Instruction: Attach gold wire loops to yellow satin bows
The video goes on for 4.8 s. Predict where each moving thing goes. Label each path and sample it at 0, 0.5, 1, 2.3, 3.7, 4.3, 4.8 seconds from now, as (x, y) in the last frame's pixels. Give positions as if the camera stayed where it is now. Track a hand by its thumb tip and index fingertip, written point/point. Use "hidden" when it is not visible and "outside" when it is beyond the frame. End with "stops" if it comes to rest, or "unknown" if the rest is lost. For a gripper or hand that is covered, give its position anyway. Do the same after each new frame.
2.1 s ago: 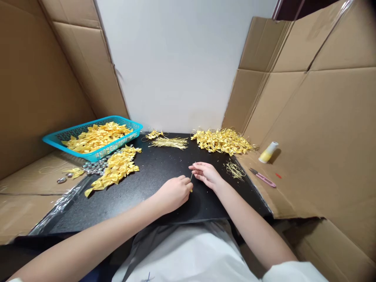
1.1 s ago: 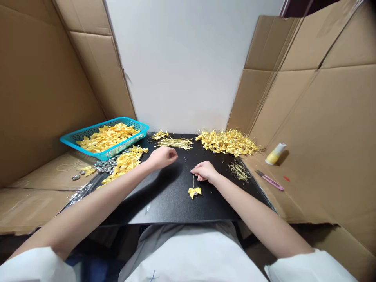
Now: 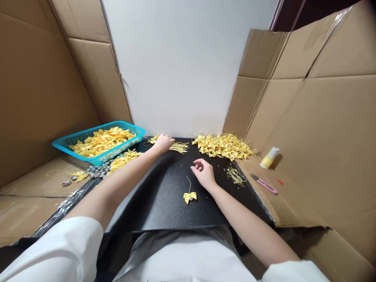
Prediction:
gold wire strand: hidden hidden (189, 175) (184, 184) (188, 190) stops
left hand: (172, 144)/(172, 146) (191, 162)/(186, 168) (179, 175)/(176, 180) (180, 179)/(178, 182) (187, 185)/(181, 186) (189, 187)/(183, 187) (187, 186)/(179, 186)
right hand: (192, 167)/(193, 165) (198, 164)/(196, 168) (201, 178)/(198, 181) (187, 187)/(191, 180) (195, 186)/(197, 187) stops

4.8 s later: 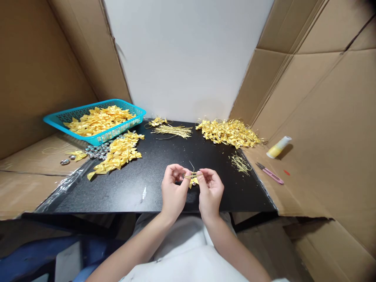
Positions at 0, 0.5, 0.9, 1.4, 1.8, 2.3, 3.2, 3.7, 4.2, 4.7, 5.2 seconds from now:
yellow satin bow with silver bell and tie wire: (193, 181) (193, 181) (193, 181) (193, 181) (190, 184) (196, 181) (198, 175) (198, 175) (200, 173) stops
gold wire strand: (193, 176) (192, 179) (194, 183) (200, 182) (199, 185) (196, 185) (200, 187) (199, 184) (200, 181) (201, 185) (201, 186)
left hand: (190, 172)/(182, 172) (190, 173)/(183, 172) (194, 174)/(193, 180) (197, 177)/(197, 183) (197, 183)/(197, 185) (192, 182)/(190, 183) (198, 176)/(195, 180) (200, 178)/(197, 180) (201, 177)/(200, 178) stops
right hand: (199, 172)/(199, 172) (195, 174)/(193, 179) (197, 174)/(195, 179) (201, 177)/(200, 183) (204, 181)/(203, 187) (201, 180)/(199, 183) (203, 177)/(200, 181) (204, 178)/(200, 181) stops

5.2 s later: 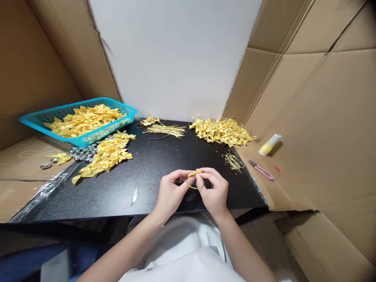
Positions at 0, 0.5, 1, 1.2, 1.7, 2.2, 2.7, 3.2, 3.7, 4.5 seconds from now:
gold wire strand: (194, 186) (195, 184) (195, 177) (197, 175) (198, 175) (194, 171) (194, 171) (186, 175) (183, 174) (182, 174)
left hand: (195, 178)/(195, 177) (192, 176)/(193, 177) (190, 177)/(192, 178) (191, 178)/(193, 179) (193, 179)/(196, 180) (191, 178)/(194, 179) (189, 175)/(191, 178) (191, 174)/(192, 172) (189, 170)/(188, 169) (190, 173)/(186, 171)
right hand: (199, 177)/(195, 179) (200, 177)/(199, 180) (196, 182)/(192, 177) (197, 177)/(192, 175) (201, 178)/(200, 185) (196, 177)/(195, 181) (199, 190)/(198, 194) (200, 183)/(200, 187) (200, 183)/(201, 181) (190, 191)/(180, 185)

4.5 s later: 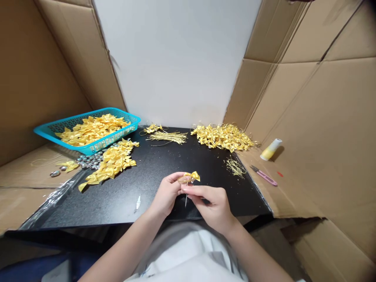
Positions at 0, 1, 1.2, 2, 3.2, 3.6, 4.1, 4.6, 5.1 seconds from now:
yellow satin bow with silver bell and tie wire: (193, 176) (194, 200) (195, 201) (191, 182) (192, 182) (191, 182) (194, 187) stops
gold wire strand: (184, 180) (183, 196) (183, 198) (184, 181) (185, 185) (184, 184) (194, 177) (199, 177) (199, 177)
left hand: (192, 179)/(189, 177) (193, 198)/(190, 198) (193, 201)/(191, 201) (190, 181)/(187, 179) (192, 183)/(175, 179) (191, 182)/(176, 189) (193, 187)/(189, 185) (194, 186)/(195, 181) (193, 185)/(194, 181)
right hand: (193, 197)/(183, 191) (200, 194)/(200, 195) (199, 187)/(199, 187) (192, 192)/(188, 195) (199, 187)/(195, 190) (200, 190)/(195, 193) (203, 185)/(204, 187) (201, 194)/(199, 196) (200, 193)/(196, 196)

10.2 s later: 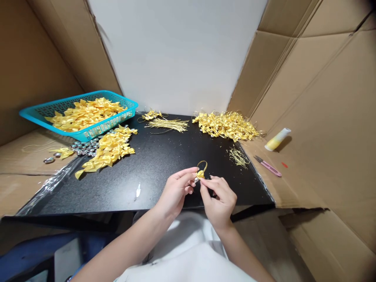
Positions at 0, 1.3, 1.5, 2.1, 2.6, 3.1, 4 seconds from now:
gold wire strand: (203, 164) (201, 164) (202, 165) (201, 164) (199, 164) (195, 163) (197, 161)

